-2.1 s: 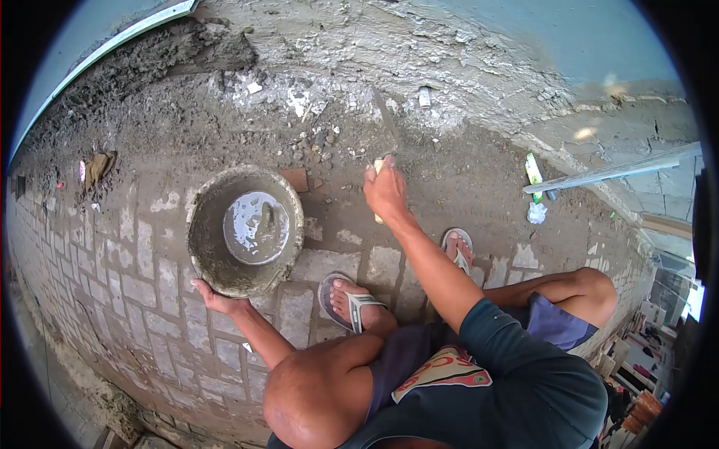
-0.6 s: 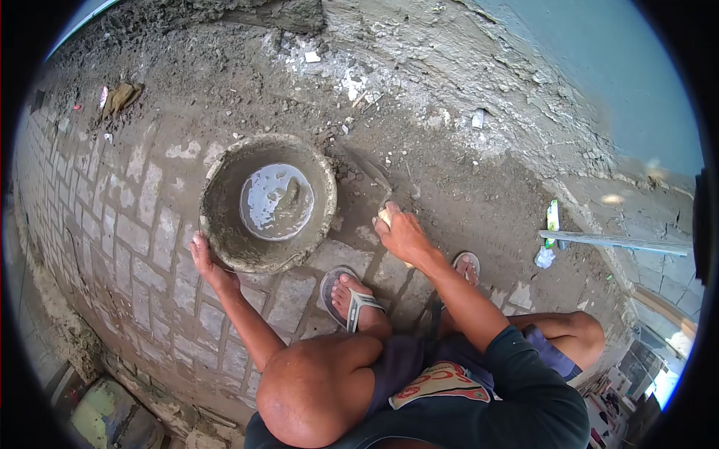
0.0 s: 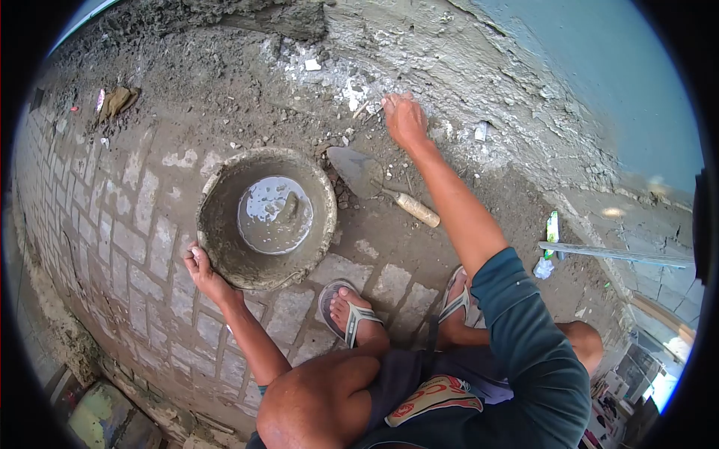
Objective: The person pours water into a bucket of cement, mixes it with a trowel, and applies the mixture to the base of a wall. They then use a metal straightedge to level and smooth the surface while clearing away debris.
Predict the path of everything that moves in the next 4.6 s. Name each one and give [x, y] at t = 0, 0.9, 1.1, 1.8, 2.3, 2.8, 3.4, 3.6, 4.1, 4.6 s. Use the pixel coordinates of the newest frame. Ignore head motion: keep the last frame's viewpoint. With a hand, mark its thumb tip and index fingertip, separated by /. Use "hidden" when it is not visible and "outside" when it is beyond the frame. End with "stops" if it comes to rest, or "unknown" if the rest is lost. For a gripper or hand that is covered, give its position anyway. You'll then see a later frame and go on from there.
cement-coated bucket: [267, 218] [268, 219] [267, 219] [256, 216] stops
wooden-handled trowel: [382, 187] [382, 187] [382, 187] [382, 187] [382, 187] [495, 255] [545, 300] [553, 293] [567, 281] [568, 303]
crumpled white plastic bag: [544, 267] [544, 267] [544, 267] [544, 267] [544, 267] [544, 267] [528, 255] [458, 202] [438, 232] [438, 232]
green and yellow snack wrapper: [552, 232] [552, 232] [552, 232] [552, 232] [552, 232] [552, 232] [552, 232] [552, 232] [556, 240] [558, 247]
right hand: [385, 98]/[388, 96] [378, 125]/[381, 119] [378, 129]/[379, 124] [519, 199]/[515, 201] [451, 208]/[452, 199] [503, 279]/[507, 261] [542, 308]/[544, 308] [549, 307]/[554, 303] [565, 292]/[567, 287] [566, 306]/[567, 308]

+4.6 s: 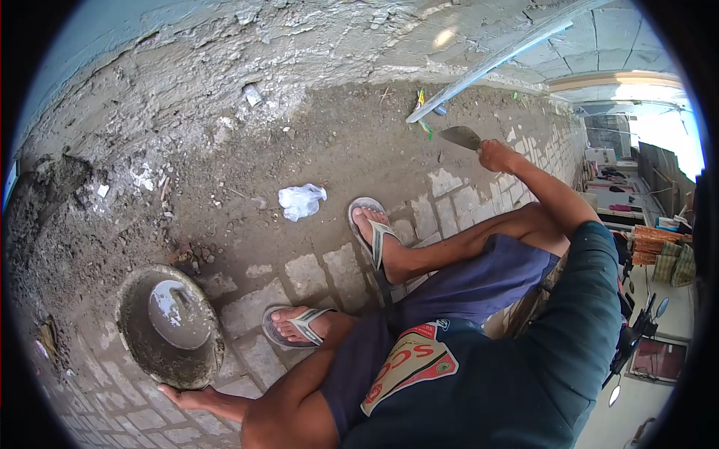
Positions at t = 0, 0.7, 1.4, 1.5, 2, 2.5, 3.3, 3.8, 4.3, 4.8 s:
cement-coated bucket: [170, 328] [170, 327] [172, 327] [172, 326] [165, 344] [166, 349] stops
wooden-handled trowel: [476, 146] [427, 158] [224, 251] [267, 208] [245, 224] [261, 251] [177, 266] [150, 174] [126, 221] [125, 224]
crumpled white plastic bag: [301, 201] [301, 201] [206, 259] [208, 248] [222, 238] [228, 231] [99, 318] stops
green and yellow snack wrapper: [422, 110] [384, 173] [189, 215] [157, 229] [157, 229] [157, 229] [116, 263] [108, 282] stops
left hand: [158, 384]/[159, 367] [158, 384]/[159, 368] [157, 386]/[156, 367] [159, 390]/[156, 368] [170, 408]/[161, 389] unknown
right hand: [478, 150]/[482, 150] [435, 180]/[436, 171] [242, 287]/[237, 255] [264, 246]/[270, 219] [235, 266]/[241, 238] [235, 285]/[248, 274] [180, 308]/[180, 277] [161, 200]/[163, 187] [140, 239]/[133, 220] [126, 243]/[133, 238]

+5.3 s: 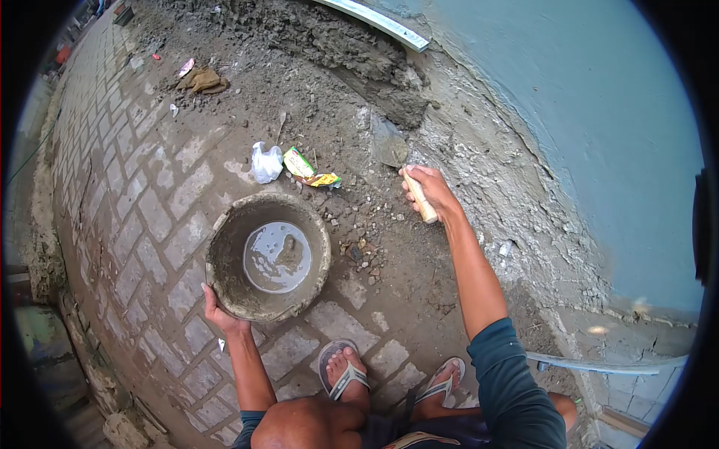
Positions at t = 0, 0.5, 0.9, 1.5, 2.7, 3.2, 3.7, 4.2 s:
cement-coated bucket: [268, 257] [299, 269] [316, 304] [319, 312] [376, 326] [371, 320] [278, 304] [284, 309]
wooden-handled trowel: [401, 167] [404, 228] [344, 301] [340, 278] [404, 326] [400, 336] [475, 313] [373, 207]
left hand: [203, 282]/[217, 263] [223, 274]/[241, 256] [245, 292]/[264, 281] [279, 330]/[265, 309] [323, 320]/[317, 312] [335, 338]/[317, 311] [246, 332]/[232, 305] [240, 333]/[231, 311]
right hand: [406, 165]/[403, 174] [421, 263]/[422, 251] [365, 311]/[370, 302] [368, 291]/[375, 290] [423, 351]/[428, 349] [421, 363]/[426, 353] [499, 311]/[498, 302] [396, 232]/[396, 215]

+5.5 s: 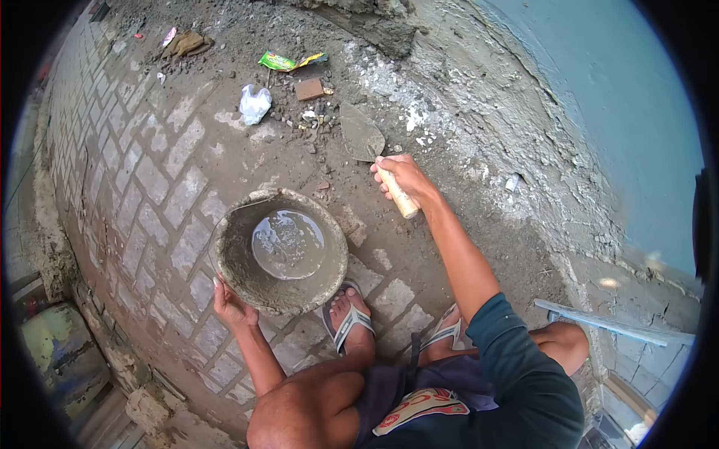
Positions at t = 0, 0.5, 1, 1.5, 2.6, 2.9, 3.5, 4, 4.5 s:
cement-coated bucket: [281, 250] [281, 251] [290, 236] [286, 245] [287, 243] [289, 243] [294, 243] [290, 245] [319, 246]
wooden-handled trowel: [374, 157] [377, 156] [395, 166] [470, 140] [429, 149] [430, 152] [364, 198] [318, 258] [354, 241]
left hand: [215, 279]/[225, 260] [218, 280]/[227, 261] [224, 256]/[231, 236] [212, 265]/[230, 244] [219, 261]/[231, 241] [221, 260]/[232, 240] [237, 244]/[236, 242] [247, 239]/[238, 235] [281, 260]/[262, 243]
right hand: [377, 158]/[374, 168] [378, 155]/[374, 165] [401, 190]/[398, 189] [464, 166]/[473, 163] [433, 148]/[424, 156] [432, 151]/[424, 157] [401, 225]/[399, 209] [351, 265]/[356, 260] [389, 266]/[390, 256]

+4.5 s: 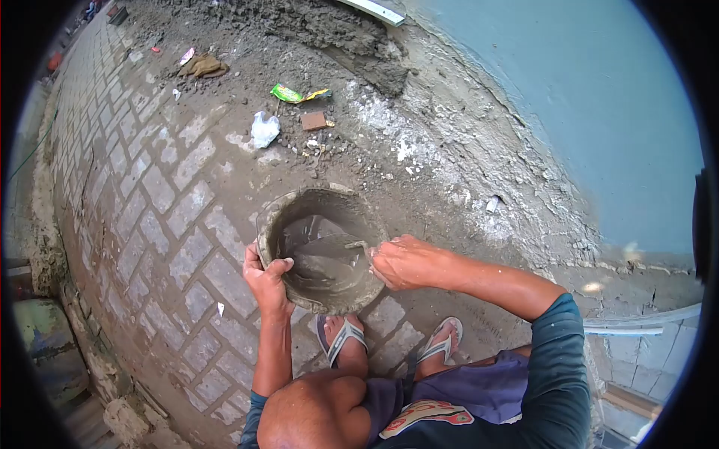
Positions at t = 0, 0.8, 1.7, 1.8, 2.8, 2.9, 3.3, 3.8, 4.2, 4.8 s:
cement-coated bucket: [322, 249] [339, 243] [336, 240] [346, 243] [340, 247] [339, 244] [349, 237] [352, 243] [343, 246] [336, 245]
wooden-handled trowel: [353, 247] [382, 257] [384, 197] [375, 209] [392, 225] [415, 178] [467, 174] [383, 228] [373, 259] [455, 140]
left hand: [288, 260]/[271, 243] [305, 255]/[287, 240] [303, 245]/[289, 227] [318, 246]/[305, 225] [279, 234]/[281, 237] [270, 234]/[282, 225] [293, 212]/[296, 217] [321, 222]/[309, 218] [305, 231]/[297, 229] [282, 233]/[281, 237]
right hand: [384, 269]/[385, 261] [402, 258]/[414, 271] [408, 218]/[416, 208] [395, 223]/[399, 219] [410, 216]/[409, 233] [433, 167]/[425, 188] [499, 191]/[495, 200] [401, 226]/[413, 224] [390, 262]/[406, 269] [470, 135]/[457, 150]

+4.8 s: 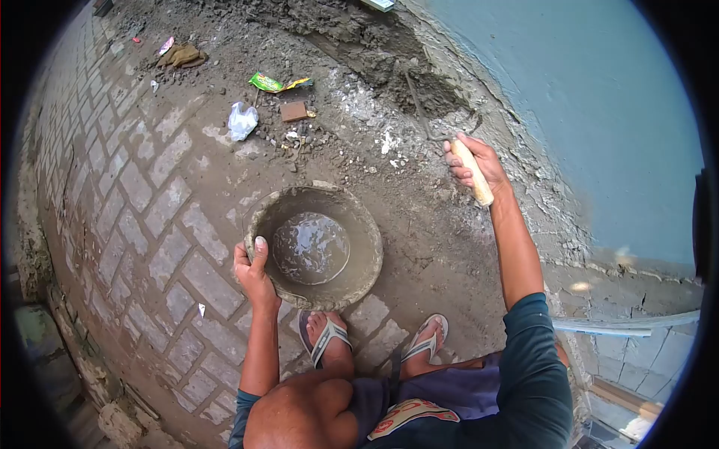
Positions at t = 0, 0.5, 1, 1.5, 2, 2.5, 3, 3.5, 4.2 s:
cement-coated bucket: [315, 246] [339, 242] [334, 251] [323, 241] [328, 237] [345, 249] [331, 246] [324, 242] [324, 240]
wooden-handled trowel: [444, 135] [371, 205] [366, 262] [385, 214] [476, 176] [372, 233] [369, 265] [522, 170] [421, 171]
left hand: [257, 235]/[257, 239] [307, 213]/[300, 211] [299, 225]/[293, 221] [258, 229]/[262, 238] [273, 216]/[275, 229] [316, 219]/[308, 211] [278, 225]/[281, 227] [260, 224]/[265, 236] [262, 220]/[267, 231]
right hand: [461, 130]/[446, 145] [388, 230]/[390, 226] [386, 260]/[400, 264] [410, 206]/[406, 222] [513, 202]/[504, 202] [388, 233]/[393, 232] [387, 266]/[398, 273] [539, 169]/[526, 182] [427, 165]/[421, 177]

